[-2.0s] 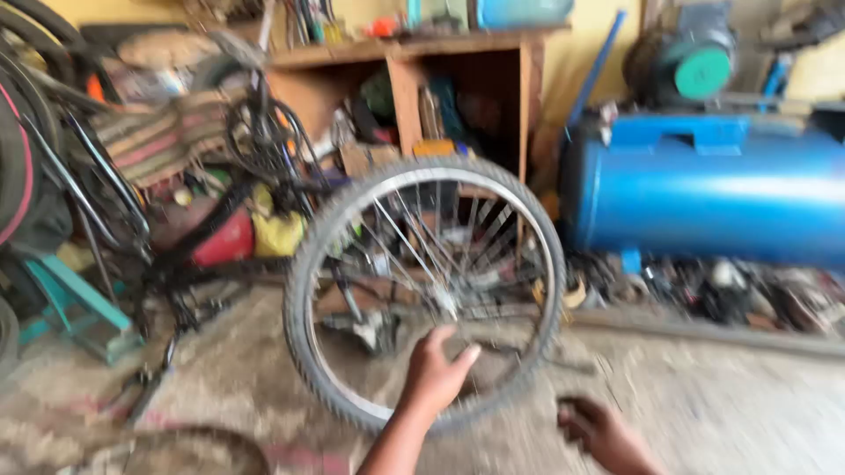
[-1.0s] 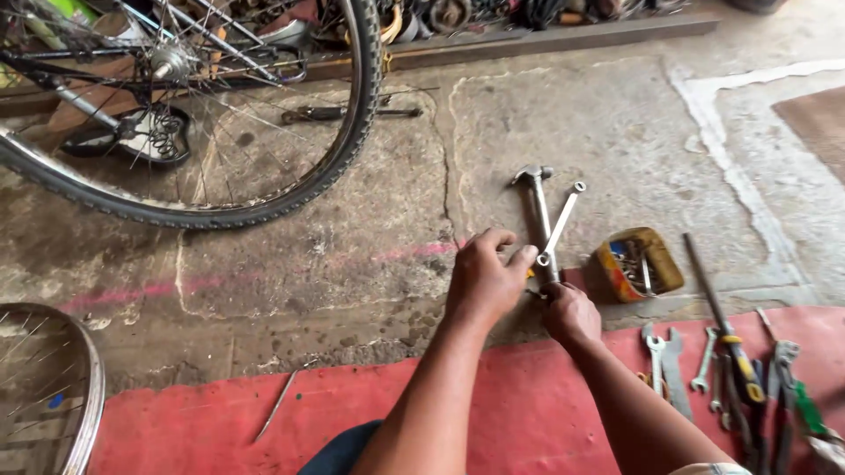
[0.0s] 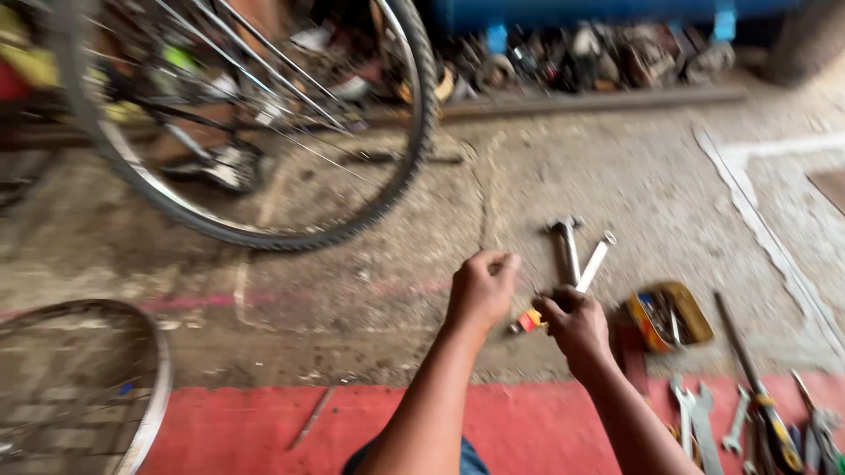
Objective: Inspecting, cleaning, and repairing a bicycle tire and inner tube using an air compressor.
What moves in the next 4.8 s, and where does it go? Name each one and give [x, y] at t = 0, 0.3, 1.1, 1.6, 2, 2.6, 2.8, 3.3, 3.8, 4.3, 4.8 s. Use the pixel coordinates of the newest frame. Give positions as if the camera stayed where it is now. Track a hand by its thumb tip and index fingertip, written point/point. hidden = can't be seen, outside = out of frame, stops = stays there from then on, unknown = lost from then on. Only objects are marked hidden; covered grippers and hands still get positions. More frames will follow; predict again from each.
small metal valve pin: [472, 259] [385, 215] [104, 181] [136, 200] [146, 206] [223, 275] [195, 221] [190, 210] hidden hidden hidden
left hand: [518, 255]/[513, 262] [358, 220]/[389, 222] [73, 202]/[90, 166] [92, 219]/[141, 213] [137, 220]/[167, 235] [207, 266]/[231, 301] [191, 236]/[217, 260] [174, 209]/[218, 233] [423, 127]/[420, 164] [713, 331]/[713, 339] [718, 317]/[717, 334]
right hand: [539, 302]/[540, 301] [396, 235]/[394, 236] [119, 173]/[118, 174] [151, 169]/[149, 180] [160, 178]/[152, 185] [338, 8]/[327, 12] [272, 75]/[275, 78] [209, 221]/[196, 221] [499, 161]/[494, 139] [726, 443]/[728, 443] outside

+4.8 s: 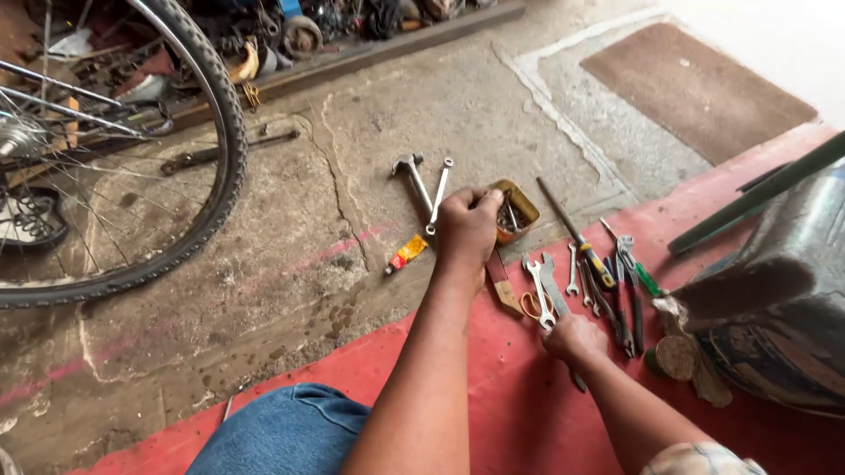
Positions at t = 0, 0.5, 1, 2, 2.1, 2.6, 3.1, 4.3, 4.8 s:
small metal valve pin: hidden [405, 167] hidden hidden hidden outside outside hidden outside
yellow-handled scissors: [541, 323] [475, 248] outside outside outside outside outside outside [51, 280]
left hand: [501, 187]/[505, 200] [398, 169]/[404, 179] outside outside outside outside outside outside outside
right hand: [548, 328]/[565, 329] [481, 269]/[472, 266] outside outside outside outside outside outside [152, 276]/[177, 274]

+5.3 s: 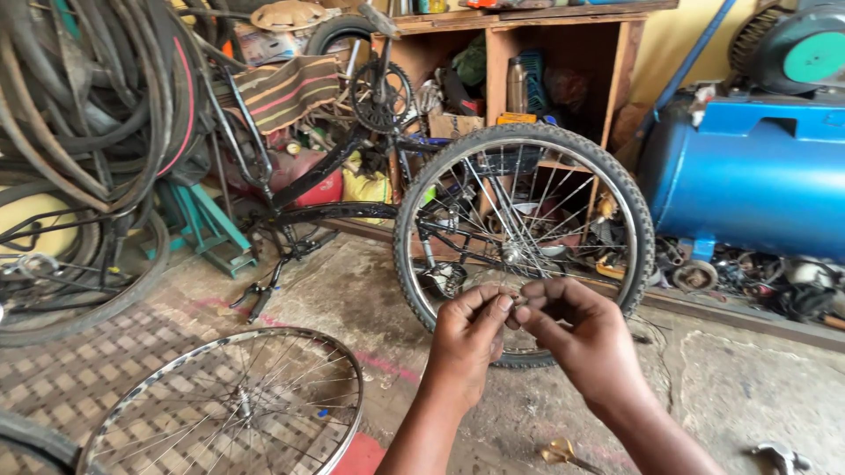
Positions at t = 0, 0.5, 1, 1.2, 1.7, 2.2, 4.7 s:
small metal valve pin: [515, 300] [527, 303] [488, 348] [503, 338] [535, 314] [557, 308] outside
left hand: [507, 300]/[516, 302] [518, 304]/[531, 309] [426, 283]/[494, 273] [460, 284]/[485, 267] [526, 310]/[535, 328] [550, 313]/[560, 318] outside
right hand: [522, 316]/[525, 300] [535, 307]/[533, 308] [504, 345]/[496, 332] [505, 340]/[502, 332] [542, 312]/[541, 321] [565, 309]/[562, 315] unknown

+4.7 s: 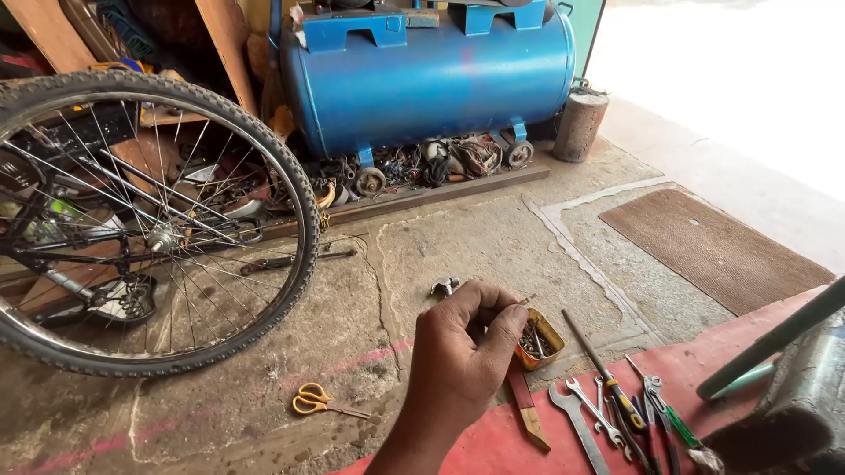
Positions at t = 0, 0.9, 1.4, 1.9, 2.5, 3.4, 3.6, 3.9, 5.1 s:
small metal valve pin: [526, 301] [236, 275] [264, 273] [267, 269] [266, 281] [254, 303] [259, 306] [257, 303] [249, 292]
small black rubber valve sleeve: hidden hidden [293, 261] [278, 260] [284, 270] [263, 298] [268, 300] [267, 297] [266, 283]
left hand: [519, 309]/[516, 318] [236, 287]/[243, 299] [253, 283]/[261, 293] [254, 281]/[262, 289] [252, 292]/[254, 293] [245, 308]/[252, 319] [251, 311]/[259, 319] [234, 327]/[249, 330] [227, 303]/[240, 311]

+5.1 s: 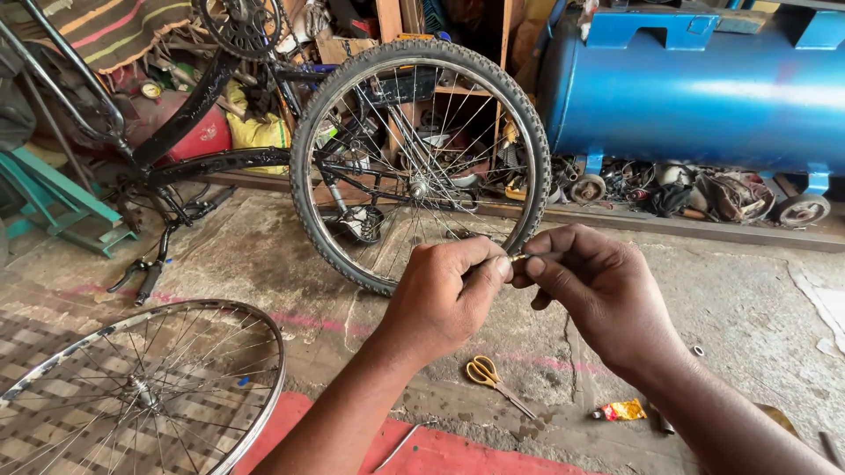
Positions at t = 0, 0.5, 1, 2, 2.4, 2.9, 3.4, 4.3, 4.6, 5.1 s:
small metal valve pin: [515, 259] [526, 268] [528, 279] [531, 285] [532, 288] [532, 298] [532, 311] hidden hidden hidden
small black rubber valve sleeve: [527, 256] [533, 269] hidden hidden hidden [540, 296] [538, 311] hidden hidden hidden
left hand: [503, 262]/[504, 273] [507, 273]/[508, 281] [520, 282]/[522, 283] [507, 303]/[523, 305] [524, 295]/[515, 294] [525, 301]/[515, 312] [525, 313]/[526, 340] [512, 348]/[512, 357] [502, 359]/[496, 369] [522, 372]/[528, 373]
right hand: [533, 264]/[527, 260] [537, 271]/[546, 274] [537, 288]/[542, 273] [532, 309]/[539, 328] [537, 291]/[547, 290] [547, 305]/[548, 294] [551, 319]/[548, 307] [546, 351]/[548, 347] [540, 363]/[537, 352] [564, 359]/[567, 352]

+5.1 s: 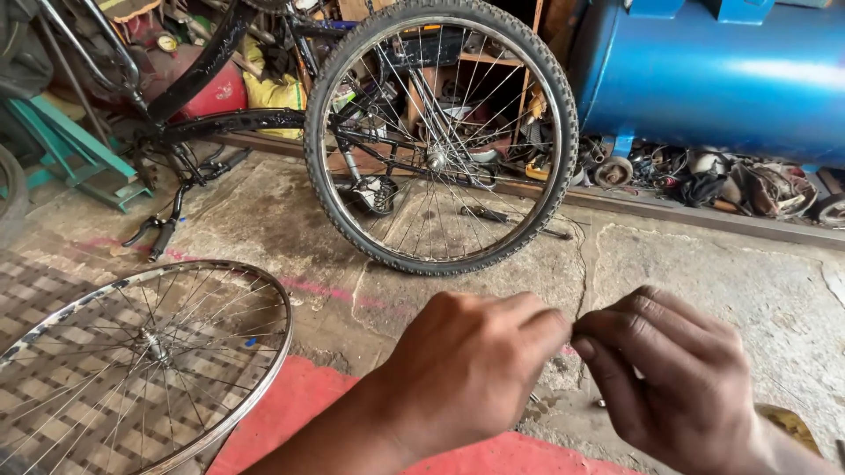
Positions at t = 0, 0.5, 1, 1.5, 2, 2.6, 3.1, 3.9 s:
small metal valve pin: hidden [551, 326] [554, 332] [558, 338] [561, 345] [827, 419] outside hidden
small black rubber valve sleeve: hidden [557, 327] hidden hidden hidden hidden outside hidden
left hand: [535, 344]/[540, 345] [535, 334]/[518, 342] [524, 356]/[535, 351] [531, 348]/[527, 354] [541, 352]/[529, 354] [559, 334]/[544, 337] outside unknown
right hand: [579, 335]/[583, 329] [569, 343]/[567, 326] [567, 349]/[557, 351] [572, 349]/[569, 347] [574, 349]/[577, 339] [586, 327]/[591, 333] outside unknown

